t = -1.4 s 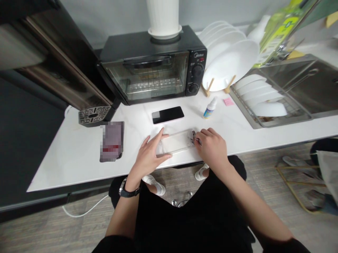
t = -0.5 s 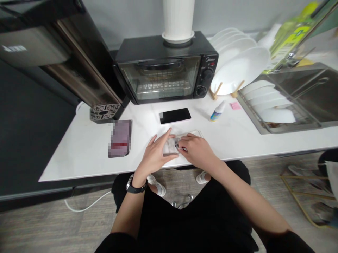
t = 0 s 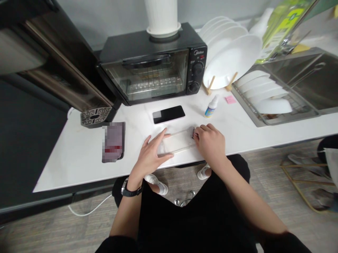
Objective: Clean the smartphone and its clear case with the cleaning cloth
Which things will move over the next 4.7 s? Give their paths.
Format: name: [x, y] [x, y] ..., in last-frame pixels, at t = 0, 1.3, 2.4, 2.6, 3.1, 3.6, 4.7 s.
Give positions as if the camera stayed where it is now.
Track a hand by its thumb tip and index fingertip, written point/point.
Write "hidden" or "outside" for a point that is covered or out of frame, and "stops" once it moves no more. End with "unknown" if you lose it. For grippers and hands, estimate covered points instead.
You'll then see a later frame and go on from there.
small gray cleaning cloth: [194, 133] [192, 133] [186, 132] [161, 148] [192, 131] [161, 144] [199, 133]
left hand: [172, 154]/[168, 130] [171, 154]/[167, 130] [170, 154]/[165, 130] [167, 155]/[163, 131] [169, 154]/[163, 129] [169, 155]/[161, 131] [170, 150]/[169, 134]
right hand: [199, 135]/[198, 137] [196, 134]/[196, 135] [185, 135]/[186, 136] [163, 143]/[164, 143] [194, 135]/[194, 136] [166, 148]/[169, 149] [204, 137]/[200, 135]

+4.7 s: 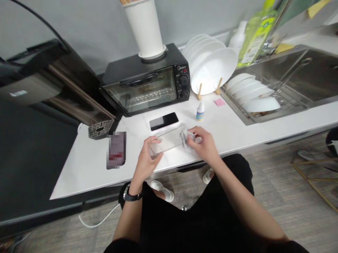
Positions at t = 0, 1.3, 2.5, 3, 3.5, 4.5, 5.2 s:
clear phone case: [169, 140] [168, 144] [168, 142] [167, 146] [163, 142] stops
small gray cleaning cloth: [185, 136] [182, 129] [159, 149] [156, 150] [170, 131] [155, 145] [174, 123]
left hand: [162, 153]/[160, 139] [157, 156]/[161, 149] [157, 157]/[161, 155] [155, 156]/[160, 151] [155, 152]/[160, 147] [154, 153]/[157, 153] [155, 152]/[159, 145]
right hand: [190, 139]/[187, 138] [192, 140]/[183, 131] [169, 161]/[157, 154] [161, 166]/[148, 160] [173, 147]/[163, 140] [160, 159]/[149, 152] [180, 131]/[171, 127]

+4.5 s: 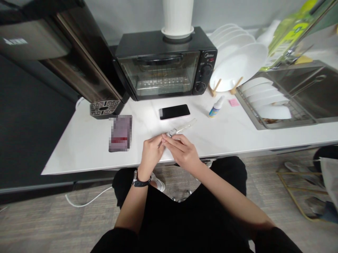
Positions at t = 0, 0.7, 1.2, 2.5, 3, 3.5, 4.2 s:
small gray cleaning cloth: [172, 133] [194, 113] [173, 131] [171, 133] [195, 114] [172, 131] [194, 113]
left hand: [167, 142]/[169, 142] [168, 141]/[173, 135] [166, 140]/[169, 141] [166, 141]/[168, 144] [168, 140]/[172, 134] [166, 140]/[168, 142] [169, 141]/[173, 134]
right hand: [174, 149]/[165, 139] [198, 124]/[190, 117] [173, 147]/[164, 139] [171, 148]/[161, 140] [199, 123]/[190, 117] [172, 149]/[163, 139] [198, 123]/[189, 118]

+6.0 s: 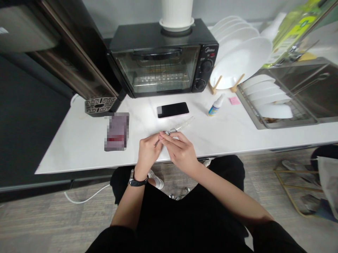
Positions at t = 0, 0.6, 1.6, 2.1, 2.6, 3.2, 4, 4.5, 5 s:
clear phone case: [177, 128] [175, 129] [175, 128] [176, 127] [173, 129] [170, 129] [173, 125] [173, 129] [175, 130]
small gray cleaning cloth: [170, 131] [191, 112] [192, 112] [169, 130] [190, 109] [182, 113] [184, 110] [180, 120] [181, 121]
left hand: [164, 140]/[167, 139] [165, 140]/[169, 133] [165, 139]/[170, 133] [163, 139]/[165, 143] [166, 138]/[168, 133] [172, 127]/[176, 123] [178, 124]/[180, 115] [178, 127]/[184, 119] [180, 128]/[186, 120]
right hand: [171, 146]/[162, 137] [193, 125]/[183, 118] [196, 122]/[186, 116] [168, 146]/[158, 137] [195, 118]/[186, 112] [188, 131]/[178, 124] [188, 129]/[178, 121] [183, 138]/[173, 130] [189, 137]/[177, 129]

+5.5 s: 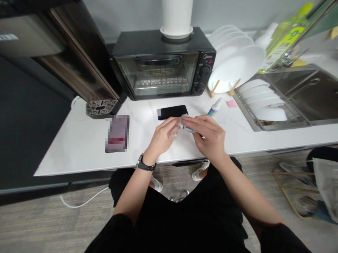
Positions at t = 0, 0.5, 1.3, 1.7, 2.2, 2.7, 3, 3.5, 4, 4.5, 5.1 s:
small gray cleaning cloth: [186, 122] [180, 128] [187, 122] [180, 125] [187, 122] [186, 122] [180, 127] [189, 122] [182, 127] [185, 122] [188, 120]
right hand: [198, 129]/[186, 122] [184, 145]/[172, 138] [196, 131]/[186, 124] [186, 141]/[175, 134] [194, 133]/[184, 126] [193, 134]/[182, 127] [184, 145]/[172, 138] [195, 133]/[186, 125] [190, 140]/[178, 134] [191, 137]/[181, 130] [191, 137]/[181, 129]

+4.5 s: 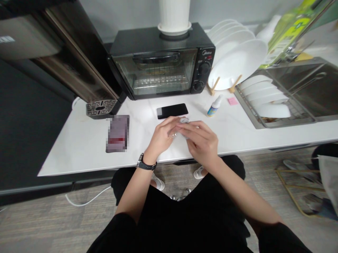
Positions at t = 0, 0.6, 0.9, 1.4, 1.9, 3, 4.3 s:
small gray cleaning cloth: [184, 121] [186, 119] [182, 125] [182, 123] [185, 118] [181, 123] [201, 125]
left hand: [180, 129]/[187, 120] [180, 129]/[186, 119] [180, 129]/[187, 120] [178, 129]/[185, 119] [179, 128]/[185, 121] [178, 128]/[184, 117] [171, 133]/[175, 124]
right hand: [190, 136]/[179, 129] [190, 136]/[179, 128] [187, 140]/[175, 133] [187, 138]/[175, 132] [189, 135]/[176, 128] [186, 138]/[176, 131] [198, 127]/[193, 120]

